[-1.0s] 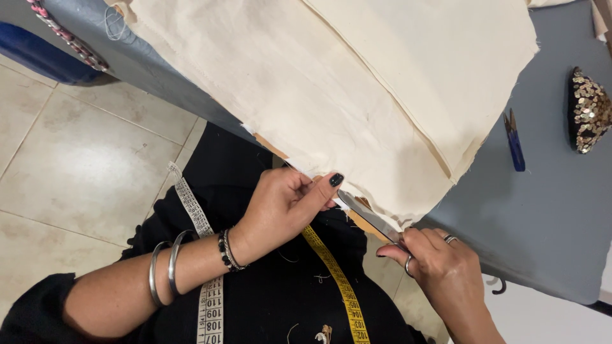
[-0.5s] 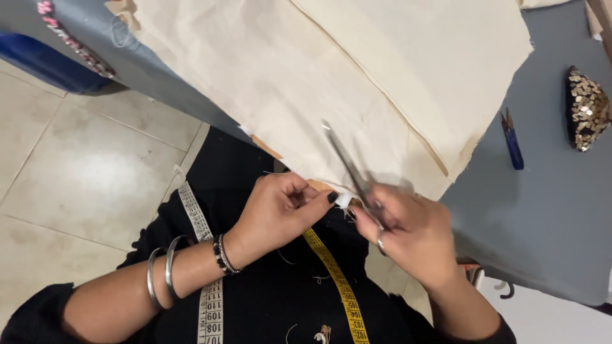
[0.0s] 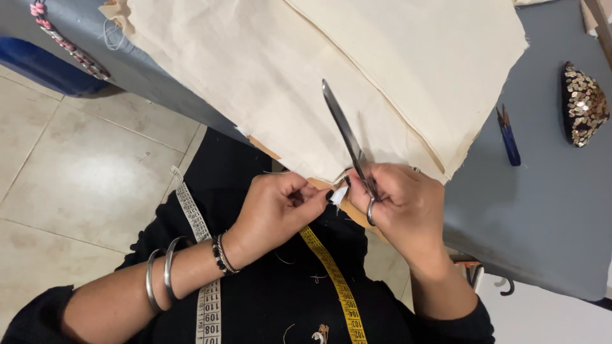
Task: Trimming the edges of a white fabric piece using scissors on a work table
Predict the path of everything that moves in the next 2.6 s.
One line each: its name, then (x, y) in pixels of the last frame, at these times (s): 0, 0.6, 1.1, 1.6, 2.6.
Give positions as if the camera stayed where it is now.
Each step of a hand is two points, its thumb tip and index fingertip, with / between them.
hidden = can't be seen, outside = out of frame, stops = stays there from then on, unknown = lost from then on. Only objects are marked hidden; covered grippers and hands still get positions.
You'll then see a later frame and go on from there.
large metal scissors: (354, 155) (366, 154) (372, 148) (379, 157) (374, 230)
cream white fabric piece: (351, 75) (362, 65) (361, 63) (360, 61) (350, 77)
left hand: (327, 197)/(316, 203) (332, 201)/(333, 170) (339, 196)/(342, 189) (336, 202)/(350, 193) (324, 199)/(340, 179)
right hand: (352, 180)/(362, 183) (359, 184)/(362, 179) (362, 182)/(364, 181) (367, 191)/(372, 190) (374, 273)/(404, 255)

